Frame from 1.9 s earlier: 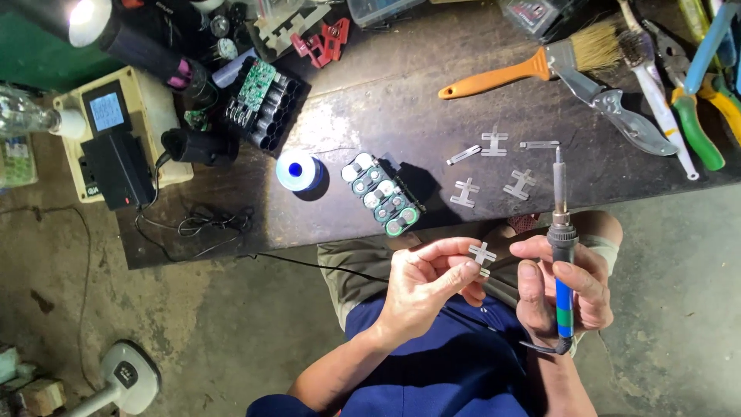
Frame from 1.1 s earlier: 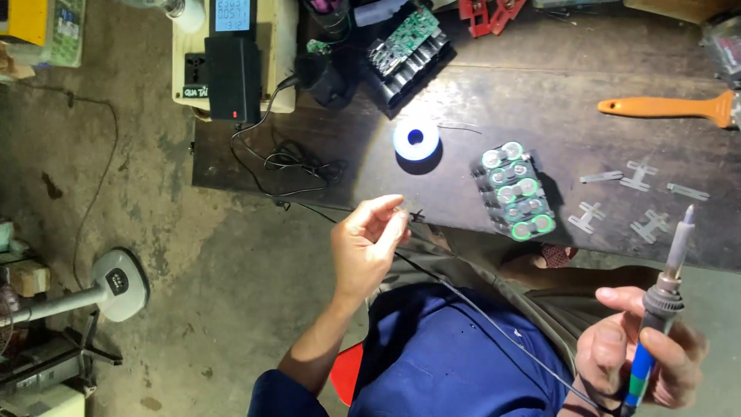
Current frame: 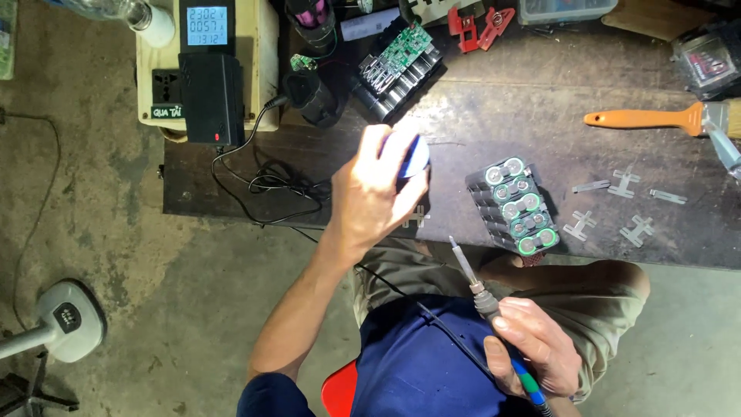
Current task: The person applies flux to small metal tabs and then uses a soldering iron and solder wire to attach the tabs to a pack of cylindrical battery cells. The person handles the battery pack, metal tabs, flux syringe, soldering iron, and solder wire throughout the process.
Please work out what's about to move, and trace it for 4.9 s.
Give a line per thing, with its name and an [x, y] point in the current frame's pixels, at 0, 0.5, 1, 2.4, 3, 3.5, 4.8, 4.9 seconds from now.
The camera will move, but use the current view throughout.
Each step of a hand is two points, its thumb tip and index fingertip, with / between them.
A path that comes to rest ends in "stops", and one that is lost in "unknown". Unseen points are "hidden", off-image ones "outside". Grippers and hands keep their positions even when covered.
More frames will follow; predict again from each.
soldering iron with blue handle: [490, 310] [484, 292] [479, 279] [472, 275] [472, 272] [472, 273] [526, 320] [552, 329]
blue spool of solder wire: [411, 155] [376, 257] [396, 255] [402, 251] [405, 251] [406, 251] [379, 181] [378, 184]
left hand: [420, 167]/[413, 125] [407, 259]/[377, 228] [428, 258]/[394, 237] [428, 253]/[402, 230] [431, 255]/[406, 230] [433, 252]/[404, 228] [409, 193]/[372, 161] [411, 199]/[369, 168]
right hand: [491, 340]/[504, 323] [489, 318]/[501, 300] [481, 300]/[491, 288] [477, 293]/[484, 282] [476, 292]/[484, 282] [477, 292]/[484, 282] [537, 362]/[545, 335] [561, 372]/[574, 347]

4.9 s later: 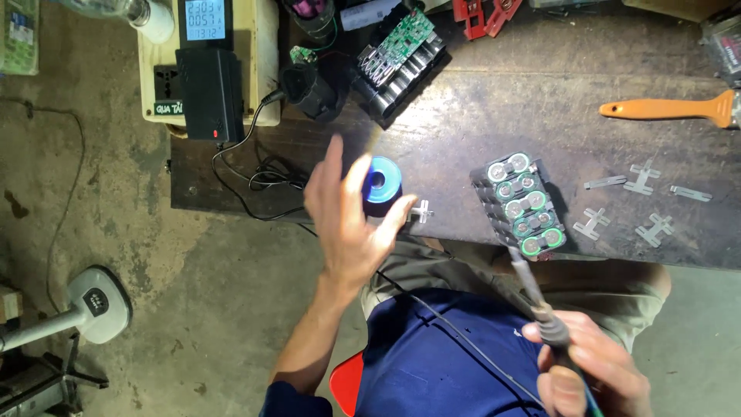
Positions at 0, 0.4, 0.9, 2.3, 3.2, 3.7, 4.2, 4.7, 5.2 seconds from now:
soldering iron with blue handle: [555, 334] [635, 331] [649, 329] outside outside [708, 239] [666, 244] [678, 238] [672, 230]
H-shaped metal tab: [420, 212] [426, 224] hidden [509, 177] stops
left hand: [412, 197]/[367, 167] [417, 237]/[421, 219] [421, 241]/[423, 232] [502, 176]/[488, 173] [504, 171]/[492, 172] [505, 168]/[492, 173] [508, 175]/[487, 173] stops
right hand: [562, 379]/[577, 353] [646, 377]/[661, 351] [659, 357]/[674, 341] outside outside [740, 266]/[736, 262] [692, 274]/[688, 263] [704, 269]/[701, 255] [694, 258]/[684, 246]

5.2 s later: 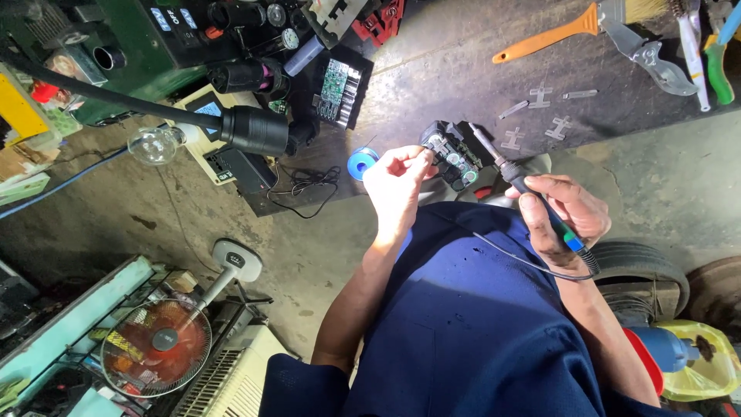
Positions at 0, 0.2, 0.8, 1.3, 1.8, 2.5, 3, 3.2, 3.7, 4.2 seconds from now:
soldering iron with blue handle: [514, 176] [510, 176] [495, 184] stops
right hand: [522, 192]/[522, 182] [518, 192]/[517, 184] [500, 197]/[499, 189] [496, 196]/[497, 189] stops

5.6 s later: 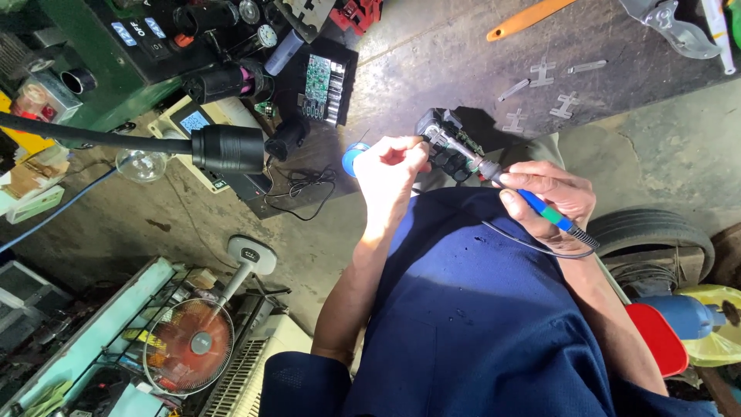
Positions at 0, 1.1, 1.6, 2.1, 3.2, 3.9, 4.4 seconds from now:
left hand: [429, 144]/[420, 137] [428, 144]/[421, 138] [428, 144]/[421, 137] [429, 144]/[421, 138] [430, 144]/[421, 138] [430, 143]/[422, 138] [424, 148]/[428, 151]
right hand: [501, 190]/[502, 180] [499, 190]/[499, 181] [502, 189]/[502, 181] [502, 189]/[503, 182] [503, 187]/[502, 184] [503, 187]/[504, 180] [513, 186]/[519, 176]

